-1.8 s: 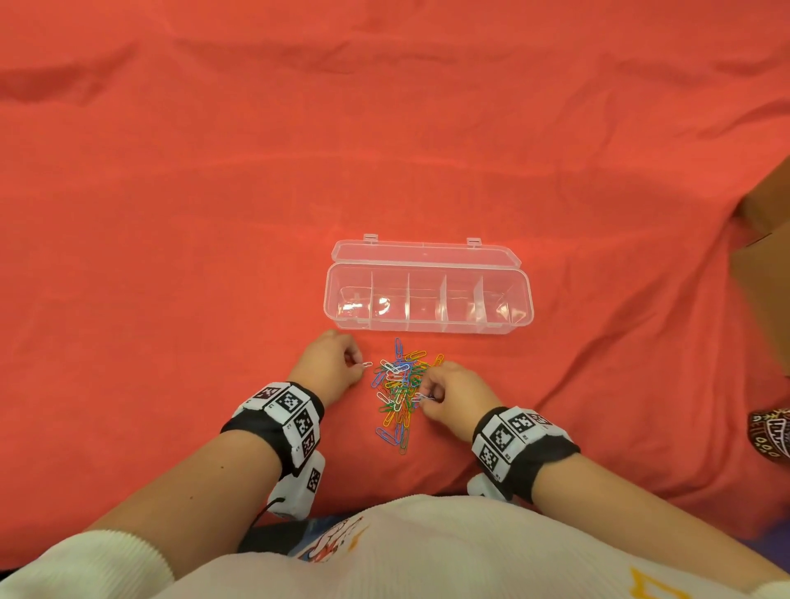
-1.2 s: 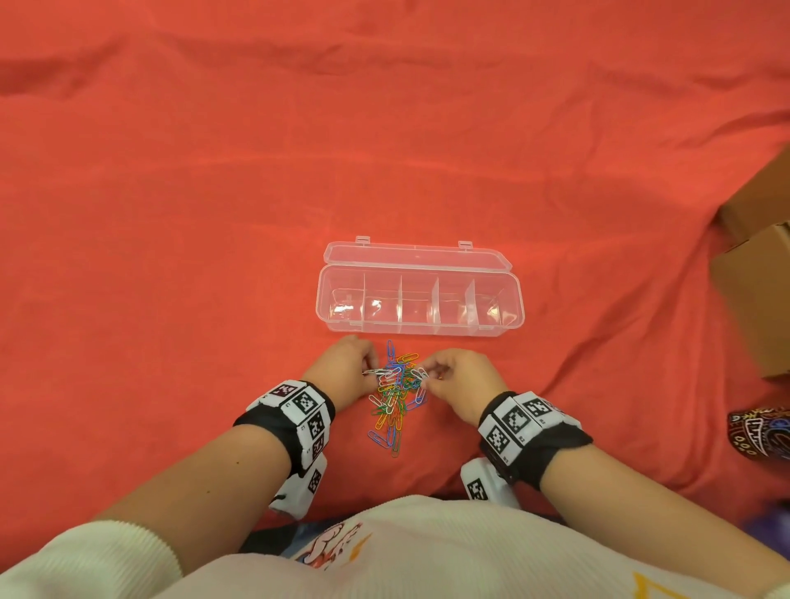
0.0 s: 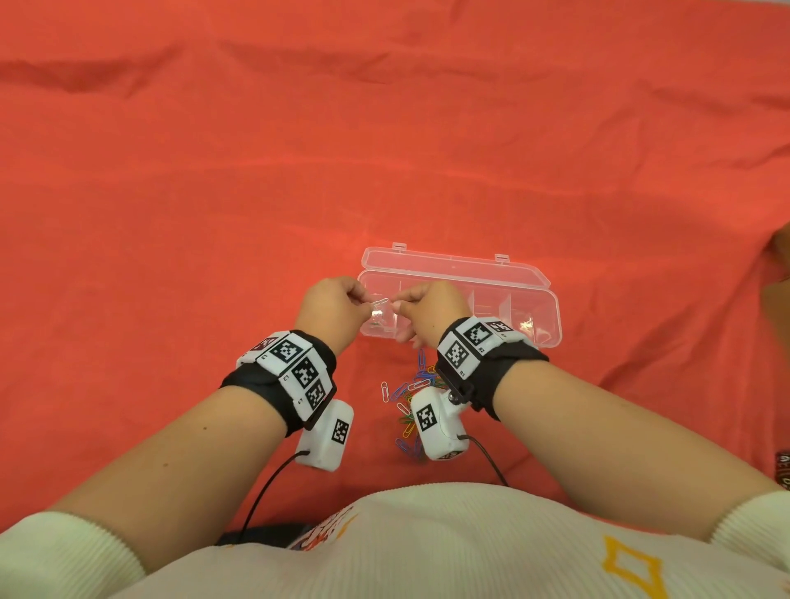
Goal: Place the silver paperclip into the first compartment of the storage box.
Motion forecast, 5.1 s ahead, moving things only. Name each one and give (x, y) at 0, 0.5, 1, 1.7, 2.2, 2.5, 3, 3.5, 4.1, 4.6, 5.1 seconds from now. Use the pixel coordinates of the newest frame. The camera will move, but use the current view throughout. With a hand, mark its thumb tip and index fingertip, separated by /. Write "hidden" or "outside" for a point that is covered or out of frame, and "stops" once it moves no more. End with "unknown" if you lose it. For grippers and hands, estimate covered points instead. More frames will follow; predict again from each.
silver paperclips: (385, 301) (373, 313) (373, 313) hidden hidden hidden hidden hidden hidden hidden hidden
silver paperclips: (375, 305) (389, 378) (388, 387) (392, 329) (379, 306) (382, 307) (382, 308) (375, 306) stops
silver paperclip: hidden (417, 385) (418, 383) (408, 329) (395, 303) hidden hidden hidden hidden hidden hidden
left hand: (369, 304)/(370, 302) (379, 379)/(384, 379) (391, 402)/(387, 382) (393, 328)/(392, 320) (358, 302)/(383, 296) (350, 326)/(370, 326) (345, 324)/(361, 326) (352, 312)/(359, 308) (359, 321)/(350, 313) (392, 405)/(391, 397) (391, 406)/(395, 402)
right hand: (395, 302)/(389, 301) (418, 353)/(409, 353) (409, 389)/(412, 382) (405, 328)/(409, 330) (406, 301)/(391, 296) (418, 365)/(407, 369) (441, 389)/(425, 383) (431, 391)/(422, 385) (429, 392)/(419, 384) (433, 408)/(436, 402) (449, 398)/(438, 388)

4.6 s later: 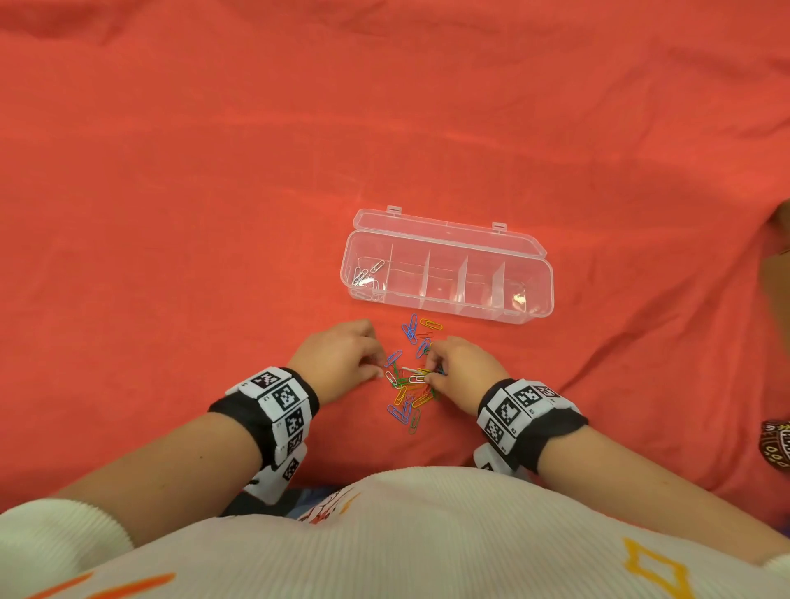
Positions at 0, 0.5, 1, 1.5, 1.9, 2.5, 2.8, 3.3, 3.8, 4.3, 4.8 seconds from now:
silver paperclips: hidden (409, 373) (407, 381) (396, 370) (400, 360) (390, 338) (377, 325) (377, 264) (370, 269) hidden hidden
silver paperclips: hidden hidden hidden (431, 362) (417, 350) (411, 327) (406, 316) (413, 312) (405, 300) (381, 257) (374, 265)
green paperclip: hidden hidden hidden (384, 362) (385, 353) (397, 329) (397, 321) (398, 321) (394, 309) (360, 292) (366, 285)
left hand: (384, 373)/(383, 364) (383, 373)/(387, 369) (402, 375)/(400, 368) (390, 370)/(395, 357) (393, 363)/(395, 360) (393, 336)/(396, 338) (380, 323)/(392, 321) (385, 256)/(386, 250) (399, 318)/(405, 313) (365, 296)/(367, 289) (372, 292)/(369, 282)
right hand: (425, 376)/(428, 370) (441, 366)/(431, 356) (438, 372)/(439, 372) (431, 373)/(417, 356) (407, 354)/(413, 360) (403, 335)/(408, 351) (399, 322)/(407, 338) (406, 318)/(413, 333) (400, 308)/(407, 327) (373, 258)/(378, 253) (370, 313)/(375, 295)

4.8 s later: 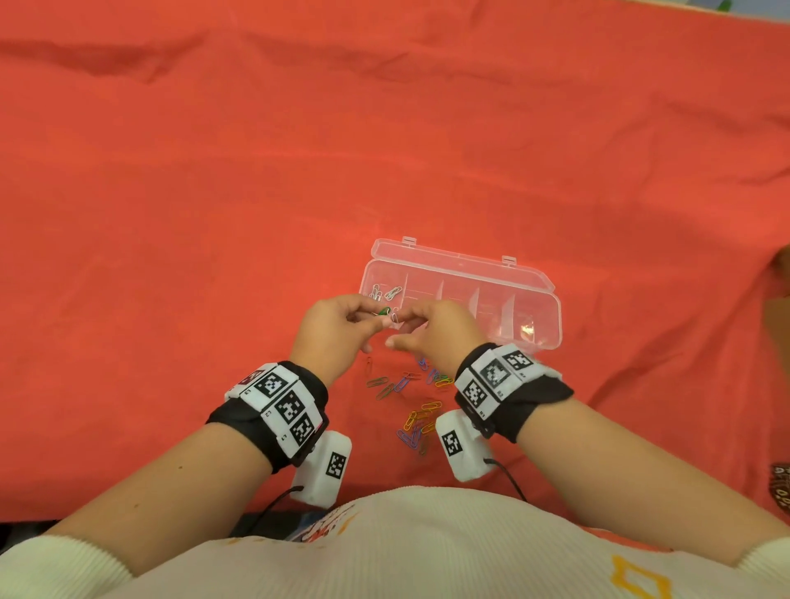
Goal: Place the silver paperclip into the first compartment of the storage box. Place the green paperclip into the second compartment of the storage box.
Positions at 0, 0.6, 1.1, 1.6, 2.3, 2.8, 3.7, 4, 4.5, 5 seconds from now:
green paperclips: (378, 382) (378, 382) (378, 382) (378, 382) (391, 388) (386, 392) (376, 365) (422, 318) (418, 304) (412, 306)
green paperclips: hidden hidden hidden hidden hidden hidden (464, 401) (464, 400) (463, 400) (448, 397)
left hand: (388, 318)/(386, 309) (394, 317)/(399, 312) (379, 323)/(378, 316) (368, 368)/(373, 368) (388, 399)/(384, 376) (382, 397)/(381, 389) (373, 374)/(380, 366) (415, 325)/(425, 317) (416, 308)/(420, 305) (374, 398)/(357, 380)
right hand: (386, 338)/(391, 321) (403, 316)/(406, 322) (399, 298)/(397, 304) (413, 290)/(402, 284) (478, 404)/(486, 400) (468, 394)/(476, 392) (436, 356)/(423, 354) (474, 406)/(471, 403) (470, 407)/(468, 400) (443, 410)/(441, 390)

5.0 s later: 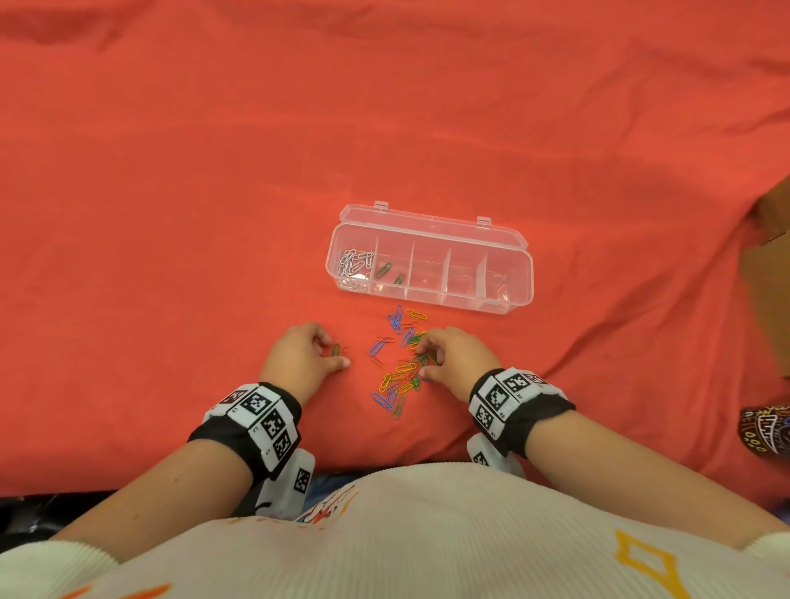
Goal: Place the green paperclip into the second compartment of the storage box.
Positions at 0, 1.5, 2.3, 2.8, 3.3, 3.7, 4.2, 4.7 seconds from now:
green paperclips: (423, 358) (400, 270) (399, 268) (399, 268) (399, 268) (399, 268) hidden hidden
green paperclips: hidden hidden (448, 366) (454, 370) (455, 375) (463, 367) (424, 344) (431, 346)
left hand: (349, 362)/(332, 346) (380, 266)/(383, 262) (394, 341)/(404, 336) (400, 352)/(400, 347) (420, 344)/(419, 337) (413, 354)/(416, 350) (380, 375)/(393, 366) (393, 411)/(402, 404)
right hand: (418, 371)/(417, 352) (401, 258)/(405, 265) (444, 346)/(443, 345) (445, 383)/(445, 373) (452, 386)/(456, 376) (471, 373)/(465, 366) (429, 343)/(425, 340) (431, 350)/(434, 346)

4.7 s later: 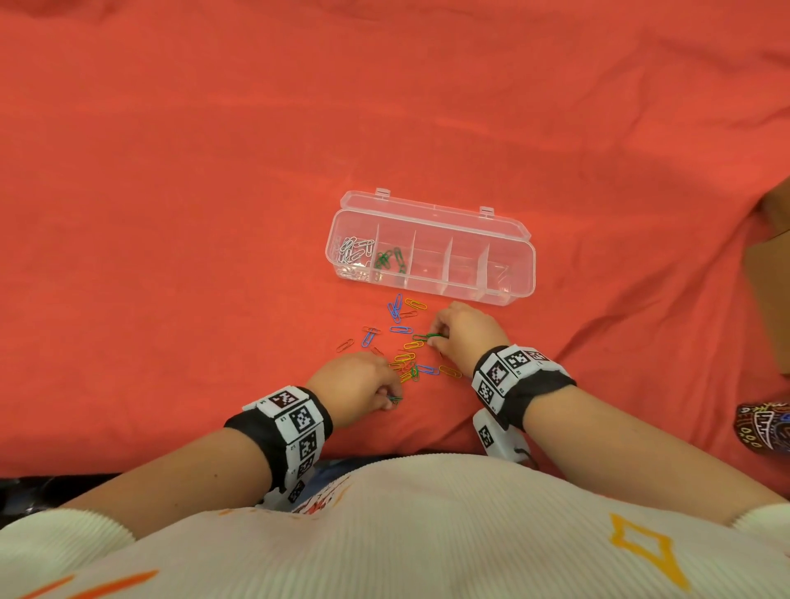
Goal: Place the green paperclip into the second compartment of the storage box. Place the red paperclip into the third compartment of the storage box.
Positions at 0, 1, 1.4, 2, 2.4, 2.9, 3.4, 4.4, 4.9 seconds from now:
green paperclips: (430, 336) (424, 304) (422, 264) (398, 257) (395, 262) (395, 262) (395, 262) hidden hidden
green paperclip: (415, 372) (415, 372) (415, 372) (415, 372) (415, 372) (413, 371) (409, 337) (401, 266) hidden
left hand: (390, 400)/(399, 393) (393, 405)/(396, 402) (405, 353)/(410, 348) (392, 240)/(391, 241) (395, 251)/(399, 247) (420, 383)/(417, 370) (420, 358)/(415, 357) (399, 274)/(405, 270) (398, 359)/(394, 345)
right hand: (429, 341)/(432, 336) (424, 311)/(425, 307) (428, 275)/(433, 274) (393, 250)/(406, 253) (408, 272)/(415, 277) (437, 378)/(440, 364) (452, 354)/(459, 339) (453, 351)/(456, 351) (468, 343)/(454, 337)

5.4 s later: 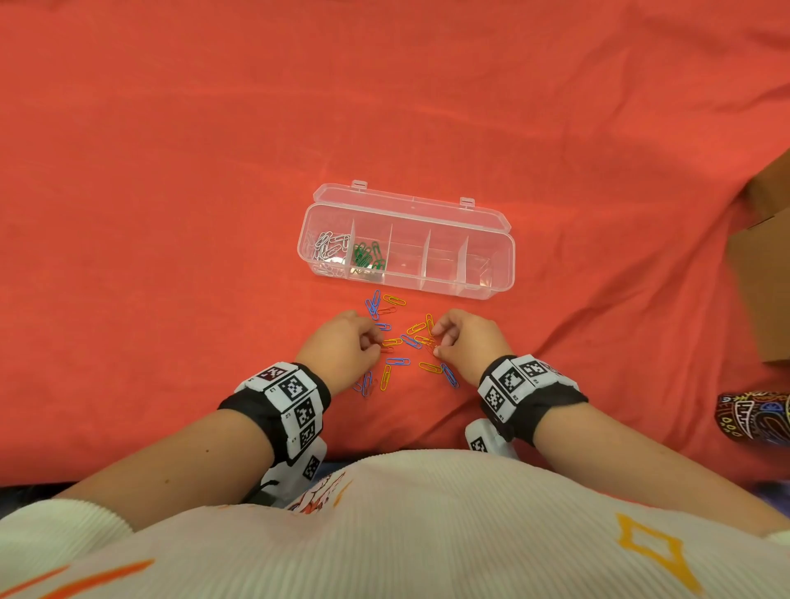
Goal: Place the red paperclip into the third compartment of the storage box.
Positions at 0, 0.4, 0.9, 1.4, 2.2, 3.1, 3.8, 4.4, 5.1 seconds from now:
red paperclip: hidden hidden (403, 295) (404, 253) (393, 263) (393, 263) (393, 263) (393, 263) hidden
red paperclip: hidden hidden (428, 362) (418, 254) (410, 266) (410, 266) (410, 266) (410, 266) hidden
red paperclips: hidden hidden hidden hidden (330, 330) (332, 339) (335, 341) (395, 292) (394, 265)
red paperclips: hidden hidden hidden hidden (387, 311) (386, 346) (372, 391) (410, 306) (409, 263)
left hand: (375, 349)/(382, 345) (381, 352)/(382, 352) (399, 307)/(404, 294) (399, 252)/(402, 249) (322, 336)/(323, 330) (328, 354)/(329, 344) (333, 344)/(329, 340) (390, 296)/(395, 288) (387, 277)/(394, 273)
right hand: (438, 351)/(435, 336) (443, 353)/(437, 328) (436, 357)/(428, 325) (418, 255)/(423, 258) (404, 310)/(384, 307) (392, 353)/(393, 348) (381, 393)/(376, 386) (411, 312)/(412, 307) (424, 266)/(409, 262)

